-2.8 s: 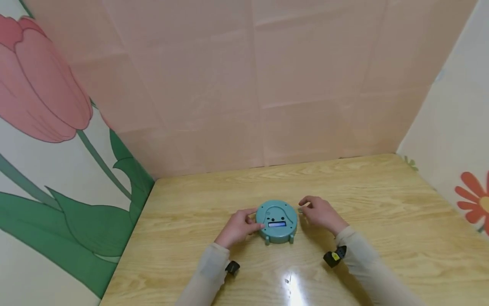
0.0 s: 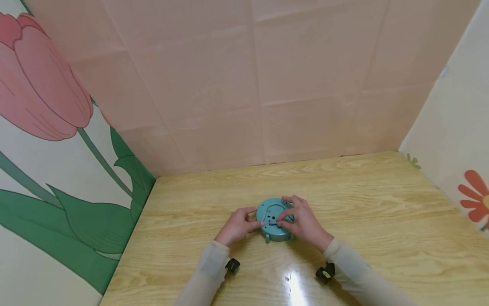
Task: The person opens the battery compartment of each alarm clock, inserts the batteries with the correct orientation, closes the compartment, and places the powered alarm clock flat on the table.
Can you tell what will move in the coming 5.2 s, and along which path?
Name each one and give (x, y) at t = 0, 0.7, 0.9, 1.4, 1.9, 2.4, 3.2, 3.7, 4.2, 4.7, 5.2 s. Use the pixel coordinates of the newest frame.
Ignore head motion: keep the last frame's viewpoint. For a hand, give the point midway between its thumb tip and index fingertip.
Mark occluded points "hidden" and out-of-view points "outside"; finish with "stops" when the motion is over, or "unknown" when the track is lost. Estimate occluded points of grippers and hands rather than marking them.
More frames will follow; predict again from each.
right hand: (287, 224) (285, 224) (285, 224) (285, 222) (288, 211) (289, 211) (290, 210) (291, 209) (298, 215) (298, 217) (297, 219)

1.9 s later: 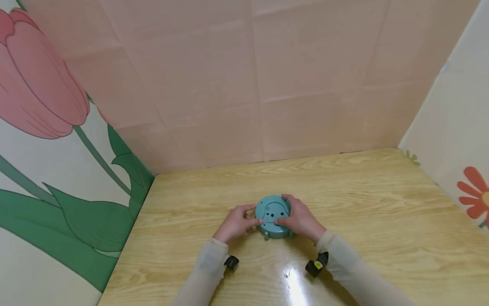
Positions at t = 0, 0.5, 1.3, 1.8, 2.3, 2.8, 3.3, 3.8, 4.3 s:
right hand: (287, 208) (289, 209) (289, 207) (290, 207) (297, 212) (298, 215) (297, 217) (302, 206) (302, 198)

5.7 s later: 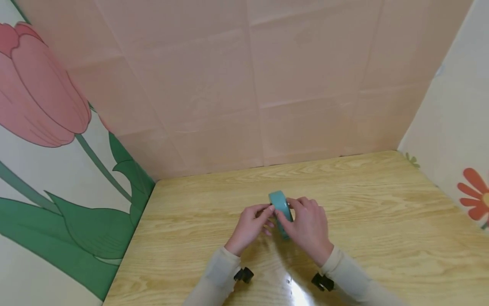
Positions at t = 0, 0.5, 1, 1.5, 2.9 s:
teal round alarm clock: (281, 213) (274, 214) (270, 214) (269, 214) (274, 210)
left hand: (284, 206) (272, 201) (267, 199) (267, 201) (268, 205)

